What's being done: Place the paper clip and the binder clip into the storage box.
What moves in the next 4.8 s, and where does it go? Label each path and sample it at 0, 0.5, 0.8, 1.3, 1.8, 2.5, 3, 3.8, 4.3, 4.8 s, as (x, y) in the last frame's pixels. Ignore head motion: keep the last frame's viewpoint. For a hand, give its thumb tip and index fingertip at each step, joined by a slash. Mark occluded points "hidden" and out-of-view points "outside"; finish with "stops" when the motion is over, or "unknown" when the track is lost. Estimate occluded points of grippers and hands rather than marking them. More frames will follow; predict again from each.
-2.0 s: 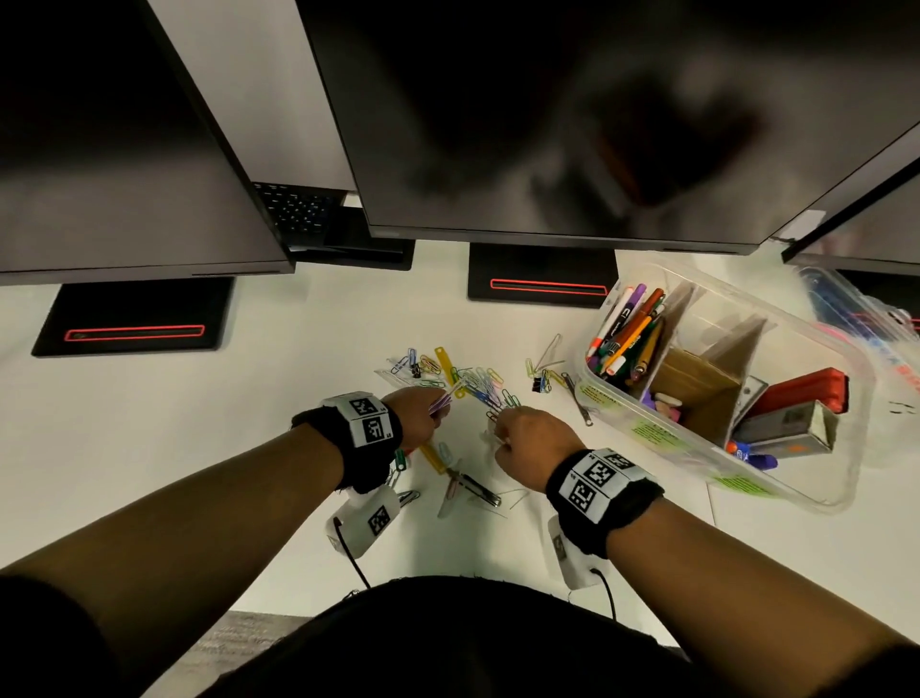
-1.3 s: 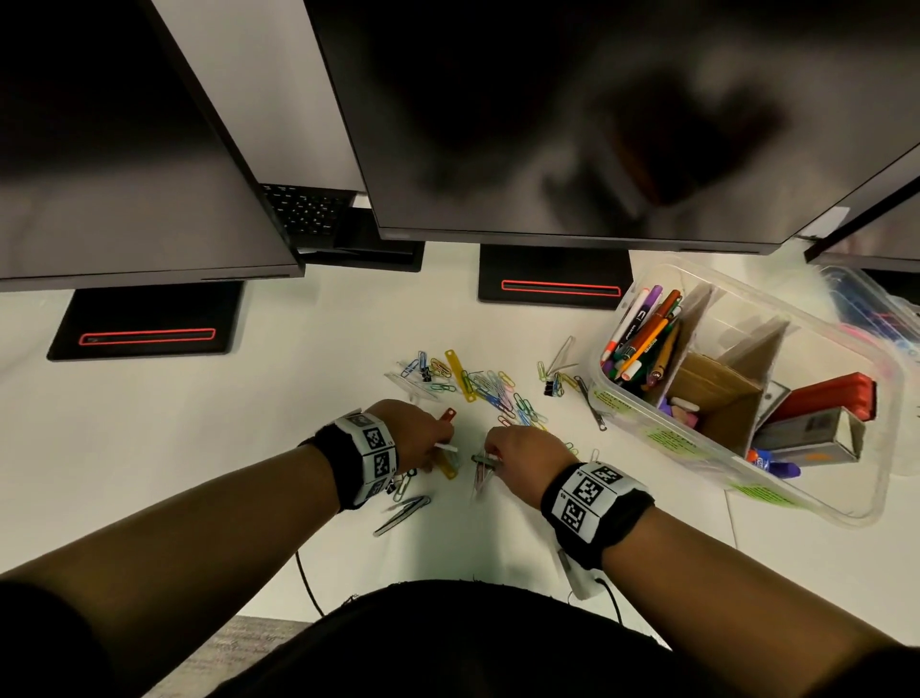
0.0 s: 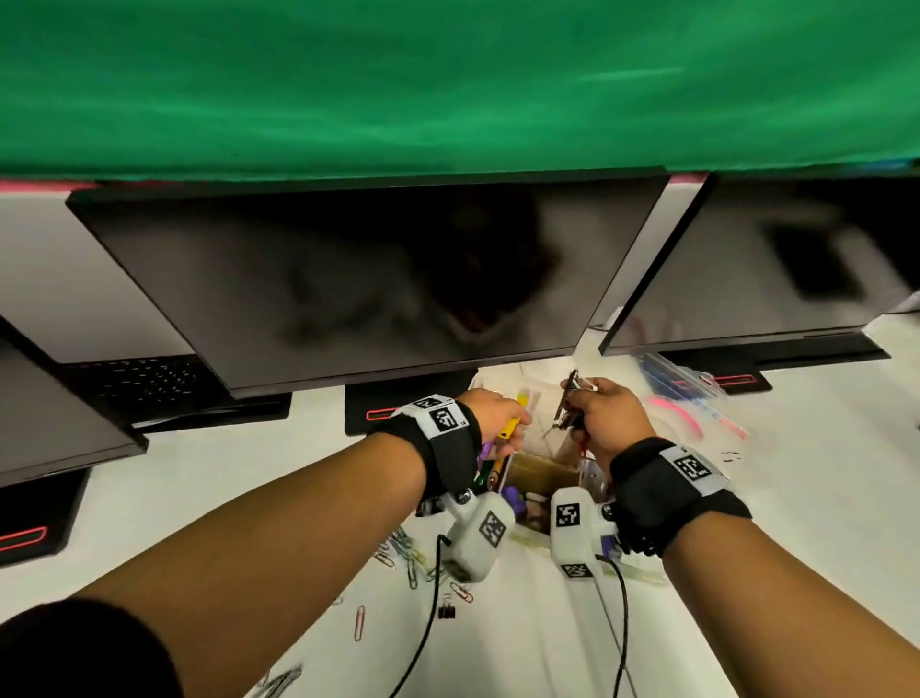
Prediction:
pile of colored paper clips: (408, 554) (408, 554) (408, 554) (408, 554) (408, 554) (347, 562) (355, 563) (372, 565) stops
long yellow clip: (334, 520) (334, 520) (334, 520) (334, 520) (334, 520) (334, 520) (334, 520) (367, 517) (388, 515) (397, 526)
long silver metal clip: (451, 514) (451, 514) (451, 514) (451, 514) (451, 514) (451, 514) (451, 514) (451, 514) (451, 514) (422, 520)
left hand: (523, 420)/(526, 425) (548, 396)/(535, 402) (515, 407)/(525, 415) (312, 509)/(318, 502) (239, 570)/(251, 536) (259, 582)/(262, 542) (264, 583)/(270, 531) (270, 549)/(296, 518) (280, 555)/(277, 546) (270, 552)/(266, 539)
right hand: (573, 401)/(560, 394) (573, 410)/(566, 393) (540, 416)/(531, 406) (378, 520)/(371, 498) (382, 525)/(402, 490) (360, 530)/(365, 483) (367, 540)/(374, 500) (377, 520)/(370, 523) (408, 520)/(403, 521) (397, 547)/(410, 535)

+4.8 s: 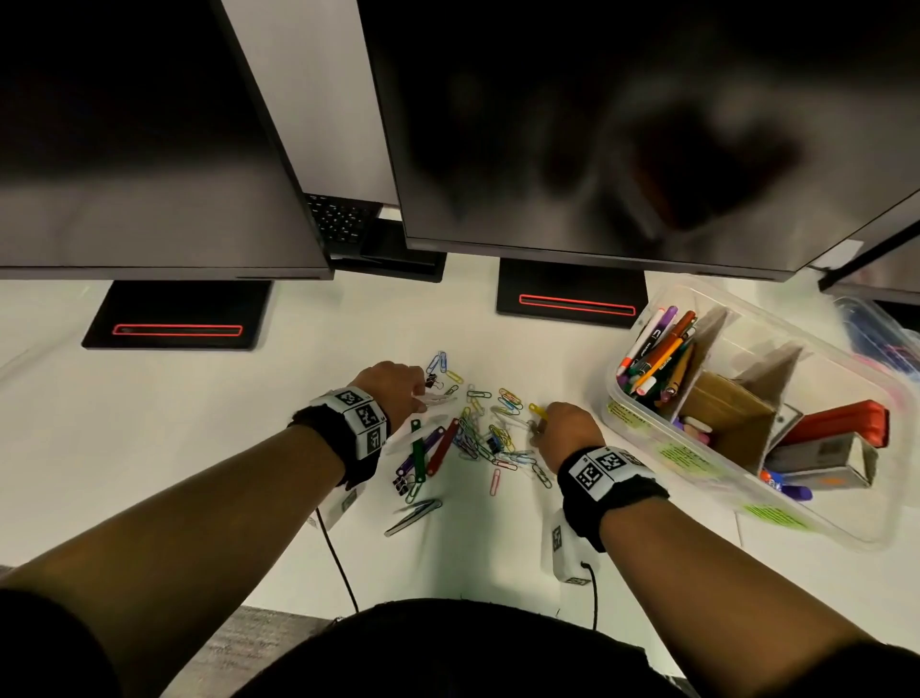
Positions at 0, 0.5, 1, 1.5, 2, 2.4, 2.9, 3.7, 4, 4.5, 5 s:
long yellow clip: (538, 410) (544, 403) (514, 399) (525, 382) (628, 343) (782, 337) hidden hidden hidden hidden hidden
long silver metal clip: (565, 406) (536, 406) (508, 406) (503, 388) (597, 343) (740, 337) hidden hidden hidden hidden hidden
long white clip: (433, 396) (436, 388) (420, 398) (462, 379) (509, 357) (552, 338) (763, 365) hidden hidden hidden hidden
long red clip: (443, 446) (443, 446) (443, 446) (443, 446) (443, 446) (443, 446) (443, 446) (443, 446) (443, 446) (485, 432) (492, 437)
long green and purple clips: (418, 455) (418, 455) (418, 455) (418, 455) (418, 455) (418, 455) (418, 455) (418, 455) (443, 445) (453, 441) (462, 460)
left hand: (426, 398)/(419, 387) (417, 396)/(427, 386) (408, 402)/(403, 399) (430, 426)/(417, 412) (459, 424)/(443, 417) (550, 353)/(532, 355) (779, 355)/(773, 363) (497, 357)/(502, 362) (433, 448)/(423, 423) (434, 446)/(432, 432) (447, 443)/(450, 433)
right hand: (536, 429)/(546, 422) (551, 413)/(550, 398) (520, 411)/(528, 413) (526, 397)/(528, 403) (618, 349)/(610, 363) (757, 345)/(749, 359) (805, 371)/(791, 369) (538, 373)/(527, 372) (484, 449)/(476, 449) (485, 452)/(478, 447) (508, 441)/(499, 430)

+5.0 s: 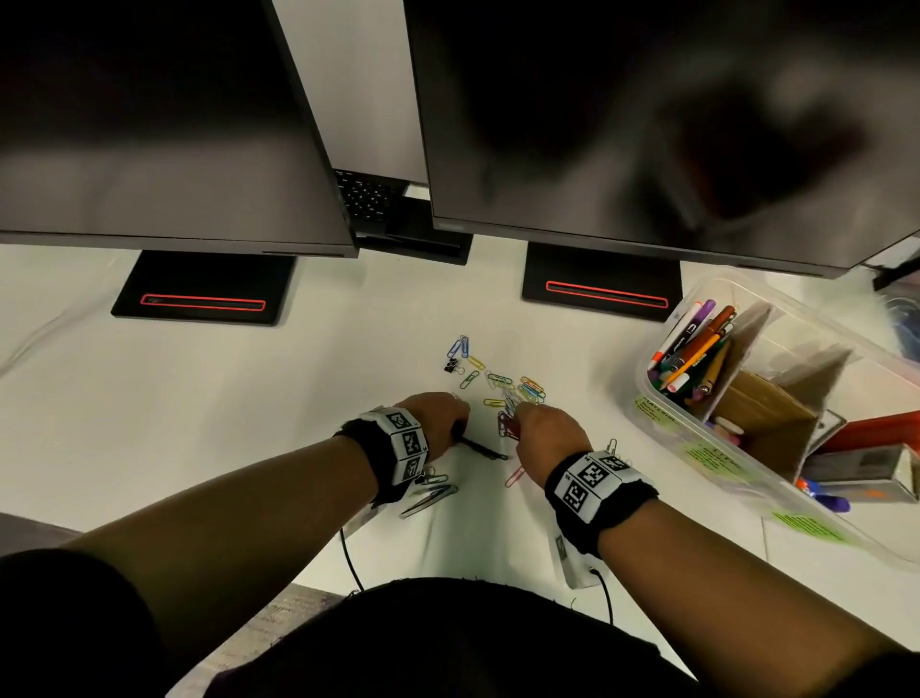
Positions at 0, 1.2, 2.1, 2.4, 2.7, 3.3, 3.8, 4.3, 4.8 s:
long green and purple clips: (480, 448) (413, 416) (420, 416) (421, 415) (421, 416) (395, 422) (537, 329) (808, 339) hidden
long silver metal clip: (428, 499) (428, 499) (428, 499) (428, 499) (428, 499) (436, 474) (556, 359) (799, 366) hidden
left hand: (466, 430)/(468, 420) (390, 416)/(393, 408) (401, 416)/(398, 409) (400, 416)/(398, 409) (400, 416)/(399, 409) (375, 425)/(373, 416) (507, 342)/(507, 335) (767, 343)/(751, 331) (750, 329)/(764, 321)
right hand: (527, 431)/(519, 420) (507, 415)/(517, 408) (521, 404)/(523, 392) (510, 431)/(512, 417) (472, 435)/(473, 438) (443, 465)/(448, 460) (574, 369)/(564, 357) (835, 366)/(811, 367) (816, 344)/(817, 331)

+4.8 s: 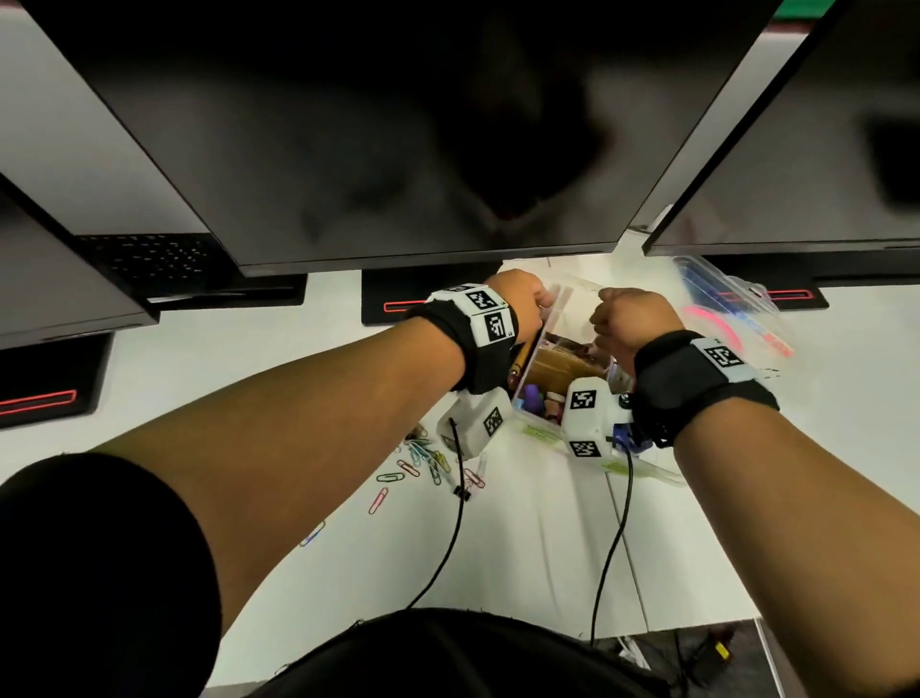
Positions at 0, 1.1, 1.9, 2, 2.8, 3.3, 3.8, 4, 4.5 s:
pile of colored paper clips: (424, 456) (424, 456) (360, 441) (357, 441) (344, 460) (370, 462) (381, 459) (384, 429) (406, 354)
left hand: (534, 310)/(549, 301) (320, 538)/(313, 476) (310, 404)/(318, 362) (317, 420)/(326, 379) (264, 479)/(260, 439) (338, 488)/(335, 408) (366, 447)/(367, 444) (362, 426)/(369, 417) (399, 353)/(401, 351)
right hand: (589, 311)/(594, 299) (442, 502)/(455, 428) (358, 422)/(367, 381) (349, 435)/(354, 394) (340, 460)/(339, 420) (381, 506)/(377, 423) (390, 447)/(384, 434) (389, 431)/(385, 429) (413, 360)/(415, 370)

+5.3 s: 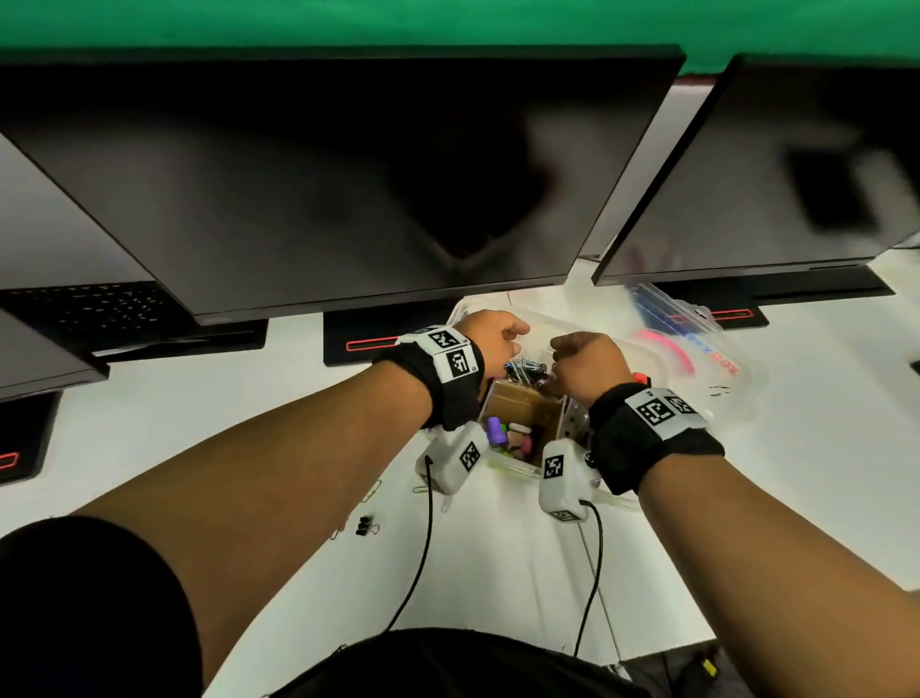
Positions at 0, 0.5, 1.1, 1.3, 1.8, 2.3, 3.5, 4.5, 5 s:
black binder clip: (365, 525) (365, 525) (365, 525) (365, 525) (365, 525) (351, 516) (360, 503) (384, 431) hidden
small bunch of colored paper clips: (336, 517) (336, 517) (336, 517) (336, 517) (336, 517) (341, 512) (347, 507) (344, 420) (529, 337)
left hand: (512, 350)/(525, 329) (371, 395)/(376, 387) (273, 555)/(271, 483) (280, 560)/(277, 486) (309, 502)/(301, 448) (341, 534)/(331, 472) (347, 519)/(340, 494) (338, 426)/(343, 420) (521, 342)/(524, 333)
right hand: (550, 374)/(543, 350) (394, 400)/(382, 405) (376, 562)/(392, 471) (362, 555)/(380, 473) (387, 498)/(395, 461) (362, 523)/(355, 466) (353, 510)/(359, 499) (369, 440)/(362, 429) (534, 339)/(532, 337)

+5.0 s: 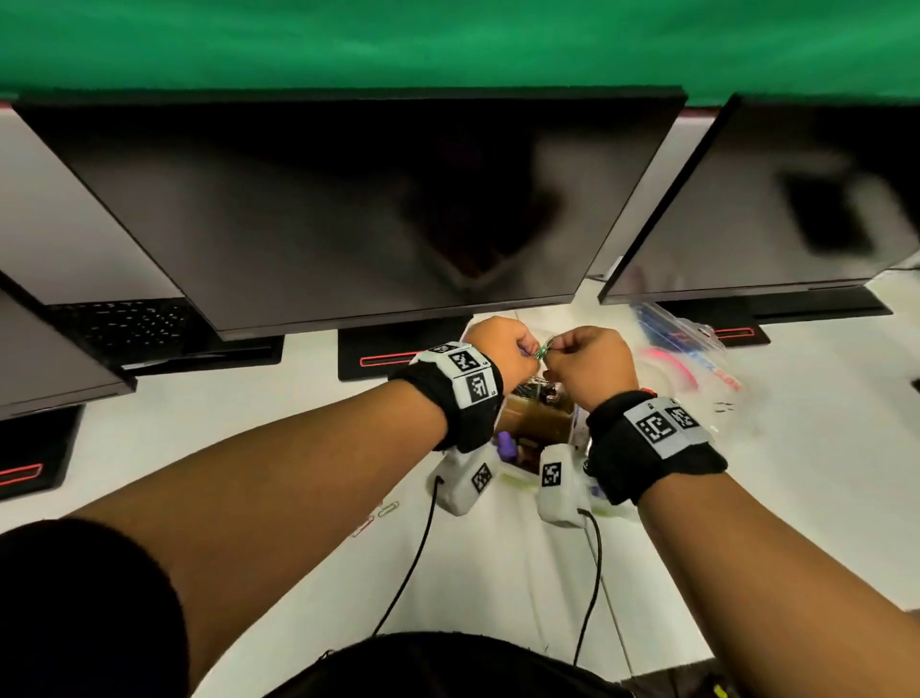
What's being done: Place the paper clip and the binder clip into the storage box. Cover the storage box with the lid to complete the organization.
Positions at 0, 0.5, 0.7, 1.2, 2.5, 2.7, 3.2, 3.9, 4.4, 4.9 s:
few colored paper clips: (377, 517) (377, 517) (377, 517) (349, 513) (360, 514) (362, 516) (369, 524) (389, 504) (499, 390) hidden
left hand: (534, 357)/(537, 349) (458, 371)/(480, 368) (372, 406)/(386, 401) (333, 544)/(335, 488) (363, 518)/(361, 496) (362, 523)/(359, 498) (354, 519)/(360, 515) (322, 483)/(327, 481) (445, 387)/(447, 388) (538, 364)/(541, 353)
right hand: (546, 355)/(545, 353) (523, 377)/(509, 371) (428, 405)/(409, 404) (392, 505)/(368, 482) (370, 514)/(371, 500) (374, 513)/(375, 502) (385, 517)/(385, 515) (383, 506)/(386, 505) (491, 397)/(493, 398) (553, 380)/(557, 378)

